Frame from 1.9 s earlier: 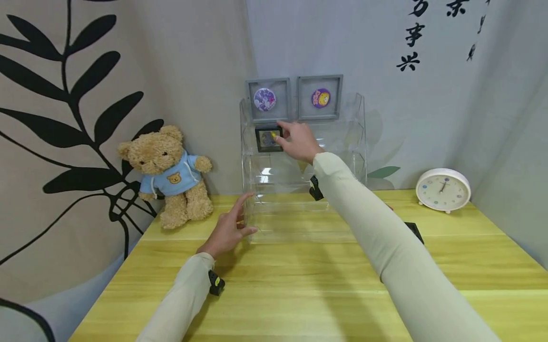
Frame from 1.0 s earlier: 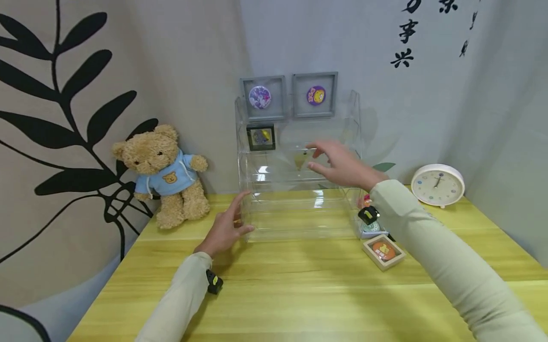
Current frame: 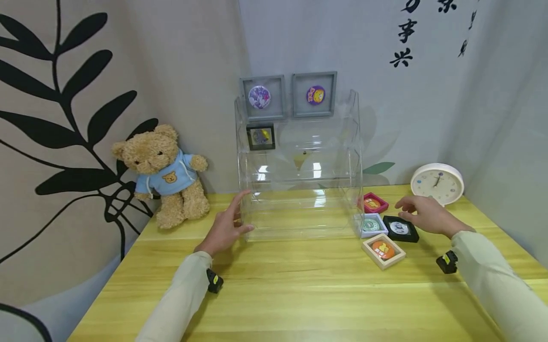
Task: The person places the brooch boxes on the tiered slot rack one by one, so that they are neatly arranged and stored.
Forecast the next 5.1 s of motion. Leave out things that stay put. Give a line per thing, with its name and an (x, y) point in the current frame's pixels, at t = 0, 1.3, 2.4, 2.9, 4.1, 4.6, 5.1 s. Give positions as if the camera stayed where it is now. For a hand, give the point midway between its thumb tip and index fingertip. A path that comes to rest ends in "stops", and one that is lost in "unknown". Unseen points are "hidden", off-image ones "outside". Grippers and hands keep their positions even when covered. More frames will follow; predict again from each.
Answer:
black box with white brooch: (400, 228) (401, 228) (405, 214) (399, 203) (347, 170) (317, 134) (309, 123)
right hand: (391, 212) (402, 220) (402, 202) (400, 190) (351, 159) (319, 126) (308, 116)

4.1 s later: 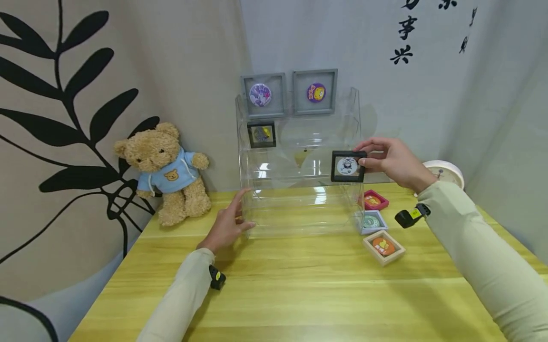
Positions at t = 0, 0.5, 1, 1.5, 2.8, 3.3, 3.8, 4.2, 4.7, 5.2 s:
black box with white brooch: (348, 166) (317, 131) (309, 120) (301, 130) (289, 132) stops
right hand: (351, 156) (319, 124) (309, 113) (302, 121) (316, 128) (358, 185) (379, 229) (376, 238) (381, 245) (381, 245)

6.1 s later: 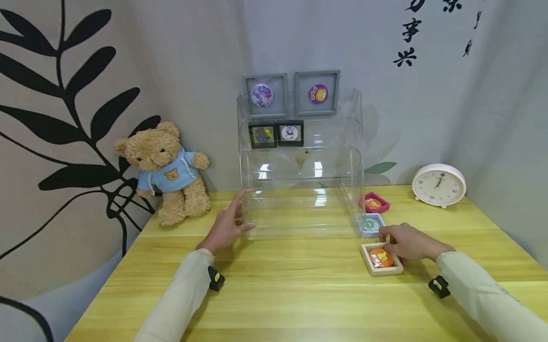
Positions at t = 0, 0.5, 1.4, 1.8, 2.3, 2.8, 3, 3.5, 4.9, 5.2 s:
cream box with orange brooch: (382, 258) (383, 255) (368, 210) (353, 171) (338, 140) (325, 120) (324, 121) (322, 129) stops
right hand: (375, 247) (376, 240) (368, 200) (356, 162) (340, 131) (327, 114) (327, 114) (325, 119) (371, 160) (372, 191)

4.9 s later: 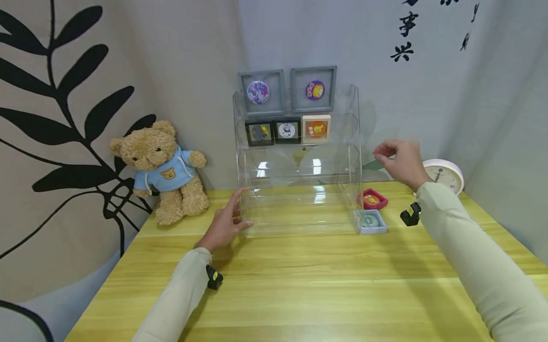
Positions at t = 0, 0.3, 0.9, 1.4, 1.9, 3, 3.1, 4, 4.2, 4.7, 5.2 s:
pink box with orange brooch: (372, 199) (372, 199) (372, 199) (375, 202) (384, 200) (389, 174) (387, 170) (328, 150) (315, 150) (297, 154) (278, 159)
right hand: (369, 156) (370, 187) (379, 198) (379, 203) (388, 194) (396, 165) (395, 161) (332, 142) (318, 143) (297, 149) (278, 154)

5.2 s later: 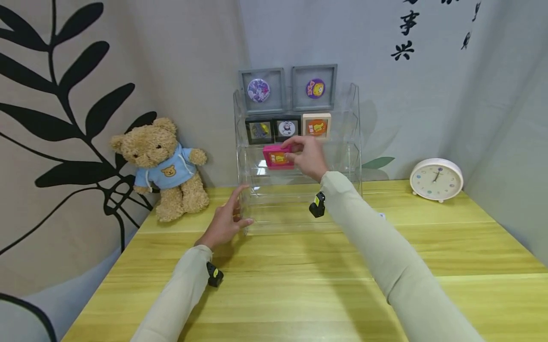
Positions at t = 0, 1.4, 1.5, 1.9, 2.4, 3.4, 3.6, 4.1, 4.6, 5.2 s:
pink box with orange brooch: (278, 157) (264, 159) stops
lavender box with green brooch: (382, 216) (382, 216) (382, 216) (382, 216) (382, 216) (371, 223) (370, 223) (380, 217) (376, 200) (347, 187)
right hand: (278, 152) (279, 163) (287, 168) (328, 188) (360, 206) (372, 215) (373, 214) (378, 203) (388, 189) (367, 176)

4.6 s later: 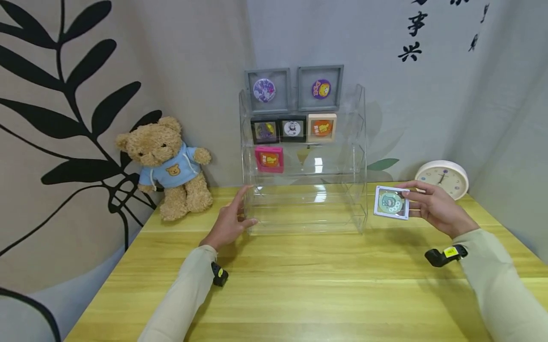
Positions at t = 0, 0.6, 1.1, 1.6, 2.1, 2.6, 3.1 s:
lavender box with green brooch: (391, 202) (370, 187) (339, 167) (323, 151) (308, 154) (304, 158) (301, 158)
right hand: (394, 190) (373, 178) (341, 158) (323, 145) (308, 149) (306, 151) (304, 152)

